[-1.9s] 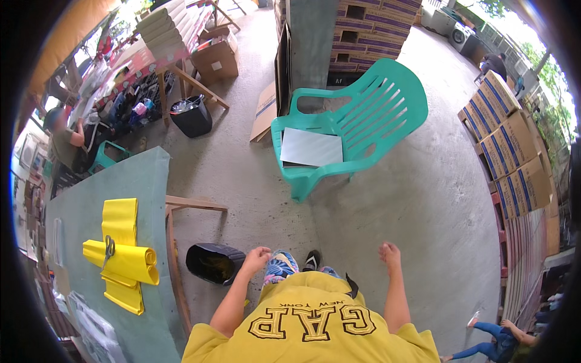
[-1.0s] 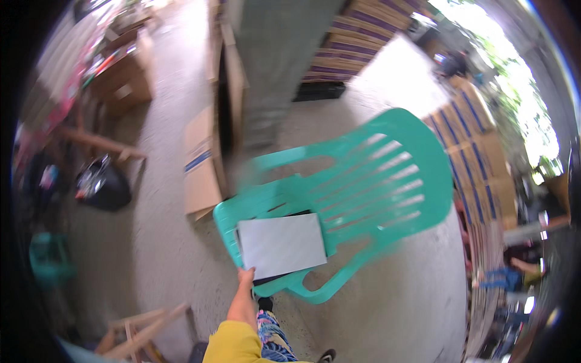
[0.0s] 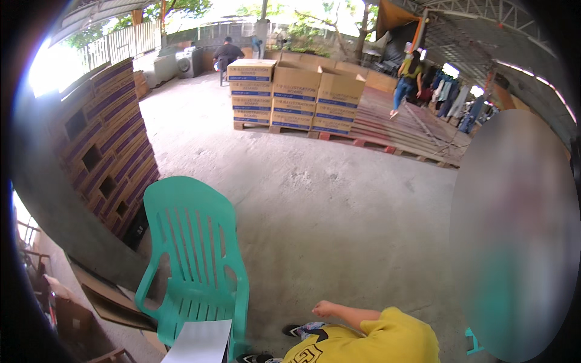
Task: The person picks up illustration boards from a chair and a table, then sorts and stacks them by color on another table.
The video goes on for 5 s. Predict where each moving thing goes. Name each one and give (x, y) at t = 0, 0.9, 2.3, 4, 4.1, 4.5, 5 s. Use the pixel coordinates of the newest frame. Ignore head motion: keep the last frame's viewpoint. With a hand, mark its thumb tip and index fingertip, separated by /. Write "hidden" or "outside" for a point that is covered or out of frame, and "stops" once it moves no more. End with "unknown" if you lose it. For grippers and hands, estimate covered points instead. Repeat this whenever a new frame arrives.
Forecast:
white-topped stack of illustration boards: (200, 345) outside hidden hidden hidden hidden hidden
right hand: (308, 311)/(311, 313) outside unknown

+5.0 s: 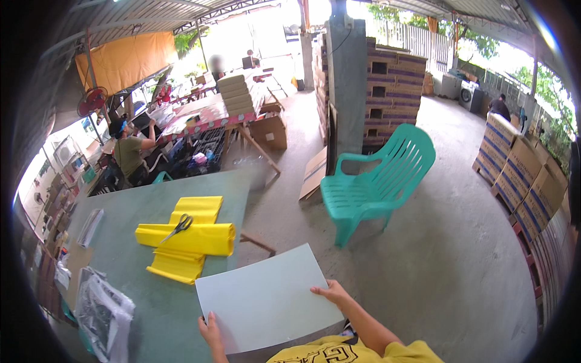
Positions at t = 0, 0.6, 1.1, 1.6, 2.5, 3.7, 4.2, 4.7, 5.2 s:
white-topped stack of illustration boards: (268, 299) (349, 251) (315, 204) (299, 161) (290, 112) (293, 88) (286, 86) (280, 88) (266, 85)
left hand: (211, 312)/(210, 315) (302, 253)/(289, 252) (276, 210)/(269, 211) (268, 161)/(262, 161) (268, 109)/(269, 111) (279, 87)/(279, 89) (270, 85)/(272, 88) (266, 89)/(266, 92) (257, 82)/(255, 86)
right hand: (311, 290)/(314, 286) (393, 249)/(388, 253) (355, 199)/(353, 204) (330, 157)/(332, 164) (318, 113)/(314, 116) (312, 85)/(310, 88) (302, 84)/(300, 86) (294, 83)/(292, 85) (278, 81)/(276, 83)

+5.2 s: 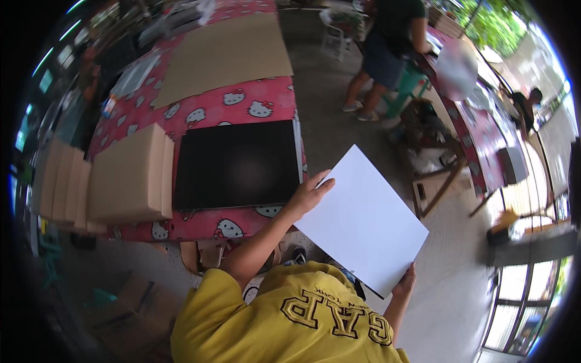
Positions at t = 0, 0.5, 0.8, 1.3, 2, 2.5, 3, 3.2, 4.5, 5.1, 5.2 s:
white-topped stack of illustration boards: (362, 221) (299, 161) (261, 159) (259, 163) (246, 163) (243, 166) (248, 172) (246, 174) (241, 176) (232, 161) (220, 157)
left hand: (331, 182)/(327, 174) (234, 154)/(229, 153) (201, 162)/(192, 161) (299, 227)/(280, 205) (191, 176)/(179, 176) (183, 155)/(171, 165) (185, 154)/(176, 168) (182, 153)/(173, 165) (175, 153)/(170, 168) (171, 156)/(168, 166) (170, 156)/(169, 166)
right hand: (413, 263)/(404, 254) (370, 158)/(359, 159) (327, 141)/(317, 144) (324, 146)/(317, 148) (310, 153)/(308, 157) (306, 157)/(301, 162) (308, 163)/(300, 168) (308, 162)/(302, 163) (297, 182)/(301, 167) (287, 167)/(289, 142) (277, 172)/(282, 132)

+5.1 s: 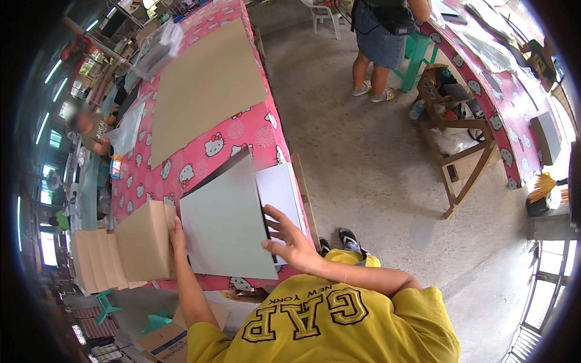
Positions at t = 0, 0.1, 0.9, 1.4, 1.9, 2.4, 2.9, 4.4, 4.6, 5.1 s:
white-topped stack of illustration boards: (227, 221) (214, 222) (246, 220) (276, 206) (315, 195) (311, 195) (312, 194) hidden (325, 166) (323, 162)
black-topped stack of illustration boards: (170, 256) (170, 256) (170, 256) (170, 256) (197, 238) (192, 246) (188, 255) (151, 312) (165, 282) (148, 299)
left hand: (177, 217)/(180, 222) (177, 217)/(181, 221) (183, 221)/(183, 226) (220, 204)/(212, 207) (196, 229)/(196, 236) (196, 249)/(198, 255) (192, 243)/(196, 253) (175, 237)/(168, 232) (194, 236)/(188, 235) (174, 239)/(169, 236)
right hand: (262, 248)/(266, 210) (246, 267)/(245, 218) (295, 192)/(297, 184) (336, 181)/(337, 182) (377, 174)/(367, 184) (378, 174)/(366, 181) (377, 172)/(364, 178) unknown

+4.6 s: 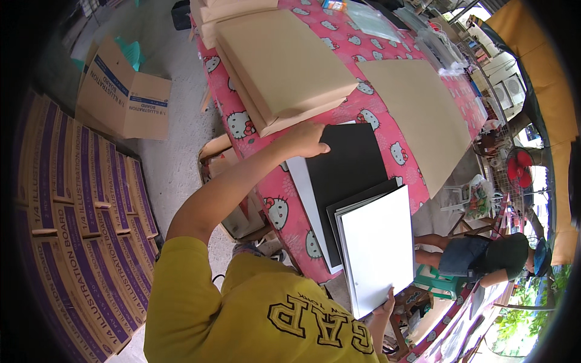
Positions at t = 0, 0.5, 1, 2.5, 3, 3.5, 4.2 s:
white-topped stack of illustration boards: (376, 249) (378, 246) (387, 244) (349, 227) (383, 213) (379, 222) (377, 229)
black-topped stack of illustration boards: (345, 171) (352, 165) (361, 179) (299, 250) (412, 193) (402, 203) (395, 217)
left hand: (323, 147)/(314, 131) (335, 132)/(326, 116) (388, 131)/(377, 114) (323, 162)/(310, 170) (320, 118)/(331, 119) (332, 153)/(333, 127) (347, 197)/(365, 149)
right hand: (393, 287)/(382, 282) (386, 286)/(376, 280) (385, 285)/(375, 281) (382, 268)/(369, 267) (423, 276)/(430, 258) (416, 279)/(425, 265) (407, 290)/(417, 275)

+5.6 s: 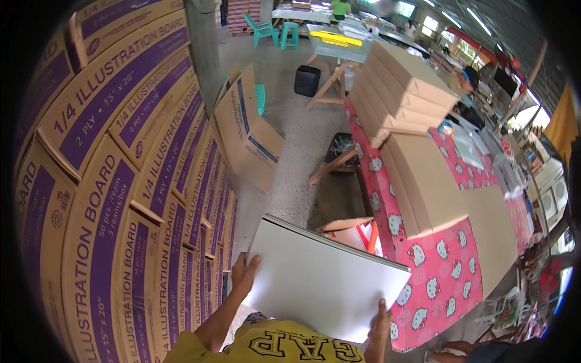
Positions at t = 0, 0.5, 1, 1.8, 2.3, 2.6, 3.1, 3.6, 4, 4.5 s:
white-topped stack of illustration boards: (322, 280) (276, 222) (289, 132) (305, 73) (287, 50) (274, 42) (270, 36) (271, 30) (283, 25) (299, 24)
left hand: (259, 258)/(254, 256) (216, 208)/(217, 216) (241, 119)/(241, 129) (276, 64)/(274, 72) (264, 52)/(260, 62) (258, 42)/(254, 51) (253, 36)/(249, 43) (254, 27)/(254, 31) (270, 21)/(270, 25) (291, 20)/(291, 23)
right hand: (381, 299)/(387, 296) (333, 225)/(339, 227) (329, 135)/(333, 142) (330, 73)/(333, 80) (306, 41)/(305, 44) (289, 37)/(289, 40) (286, 31)/(286, 34) (281, 27)/(283, 31) (291, 24)/(294, 28) (305, 24)/(308, 29)

